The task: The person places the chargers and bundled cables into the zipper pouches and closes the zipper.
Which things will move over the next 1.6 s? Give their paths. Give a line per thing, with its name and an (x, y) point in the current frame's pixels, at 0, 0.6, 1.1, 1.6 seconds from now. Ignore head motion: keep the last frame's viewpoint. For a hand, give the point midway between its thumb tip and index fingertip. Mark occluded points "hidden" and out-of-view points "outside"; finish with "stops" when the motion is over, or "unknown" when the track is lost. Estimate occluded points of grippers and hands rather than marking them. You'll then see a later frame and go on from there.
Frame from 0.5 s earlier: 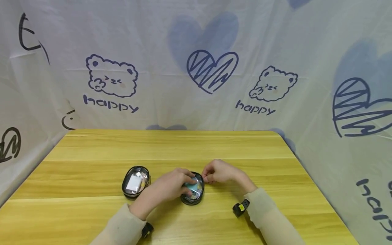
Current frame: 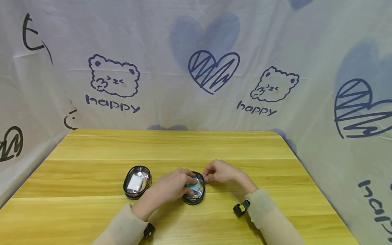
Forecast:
left hand: (194, 185) (194, 183) (191, 177) (187, 178)

